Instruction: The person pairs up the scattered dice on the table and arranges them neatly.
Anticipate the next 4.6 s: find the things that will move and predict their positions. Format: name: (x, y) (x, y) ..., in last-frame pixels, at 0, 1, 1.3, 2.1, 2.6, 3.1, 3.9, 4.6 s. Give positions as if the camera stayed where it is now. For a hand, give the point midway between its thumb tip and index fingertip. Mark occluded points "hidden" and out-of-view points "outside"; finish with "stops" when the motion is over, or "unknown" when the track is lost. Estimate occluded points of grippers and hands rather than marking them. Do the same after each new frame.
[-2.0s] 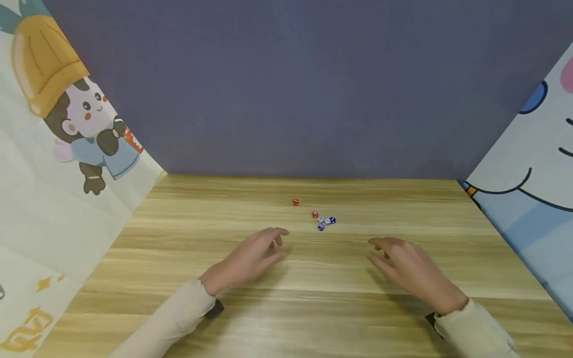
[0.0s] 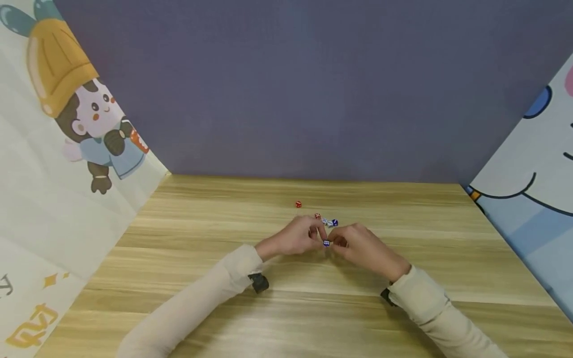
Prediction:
blue die: (326, 244) (313, 289) stops
left hand: (327, 246) (312, 292) (312, 301) stops
right hand: (331, 248) (323, 296) (319, 303) (321, 298) (322, 288) (334, 263) (343, 218) (339, 227)

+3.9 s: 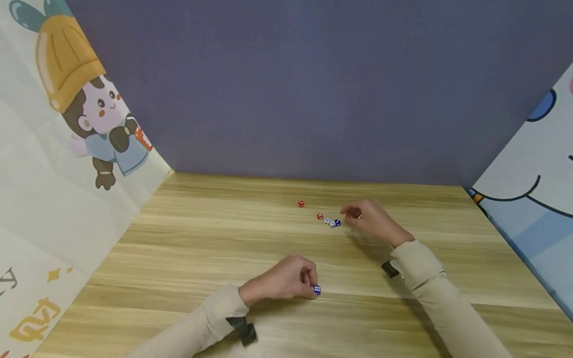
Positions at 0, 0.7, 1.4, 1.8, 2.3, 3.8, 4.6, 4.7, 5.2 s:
blue die: (338, 223) (337, 222) (339, 223) (338, 221) (343, 239) (322, 301) stops
right hand: (346, 218) (341, 227) (343, 227) (343, 226) (348, 243) (326, 306) stops

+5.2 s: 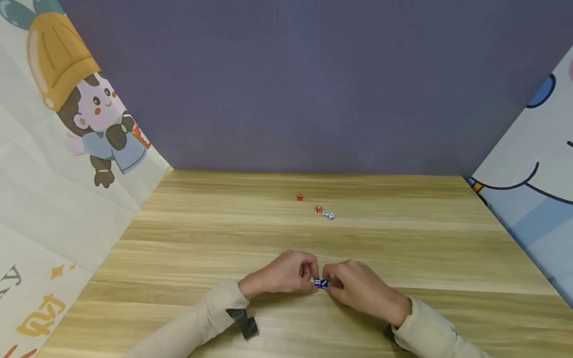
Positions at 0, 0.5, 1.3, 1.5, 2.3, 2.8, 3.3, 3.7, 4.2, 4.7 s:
red die: (319, 209) (319, 209) (319, 209) (319, 209) (320, 209) (320, 209) (319, 210) (317, 213) (315, 223) (313, 246)
left hand: (318, 288) (320, 288) (312, 261) (314, 236) (323, 210) (322, 213) (321, 215) (320, 216) (317, 227) (315, 251)

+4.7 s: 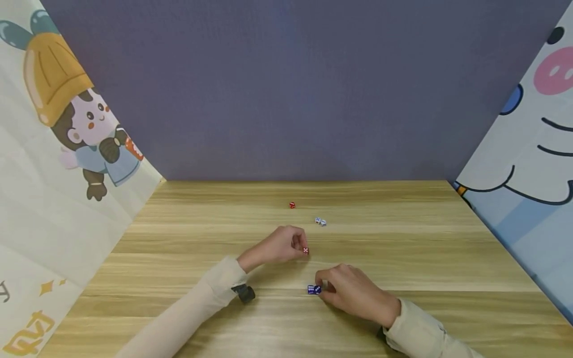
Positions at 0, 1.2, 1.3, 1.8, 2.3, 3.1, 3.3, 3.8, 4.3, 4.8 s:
left hand: (308, 256) (306, 267) stops
right hand: (320, 296) (320, 295) (320, 294) (321, 294) (328, 290) (323, 248) (318, 235) (304, 207) (293, 206) (298, 210)

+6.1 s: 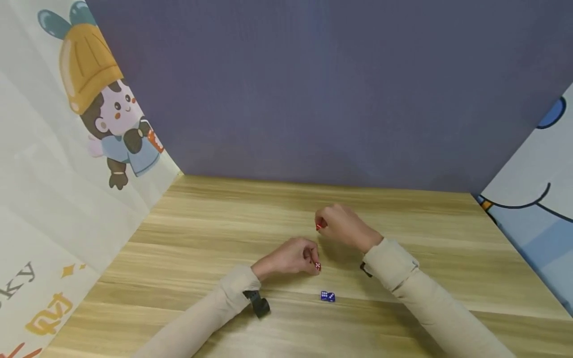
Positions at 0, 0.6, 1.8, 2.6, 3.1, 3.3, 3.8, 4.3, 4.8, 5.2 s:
red die: (319, 228) (328, 265) (323, 268) stops
left hand: (321, 272) (320, 272) (318, 273) (319, 273) (320, 273) (321, 273) (319, 249) (333, 229) stops
right hand: (323, 230) (332, 270) (323, 273) stops

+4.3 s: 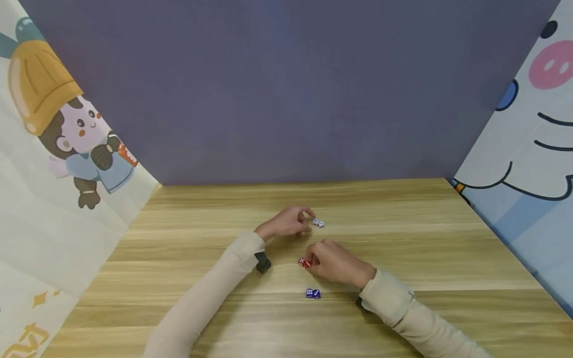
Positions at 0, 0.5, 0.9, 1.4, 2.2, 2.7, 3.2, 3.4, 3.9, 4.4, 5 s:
white die: (315, 222) (315, 223) (314, 225) (311, 227) (300, 237) (296, 243) stops
left hand: (315, 225) (319, 226) (316, 229) (314, 230) (303, 242) (299, 248) stops

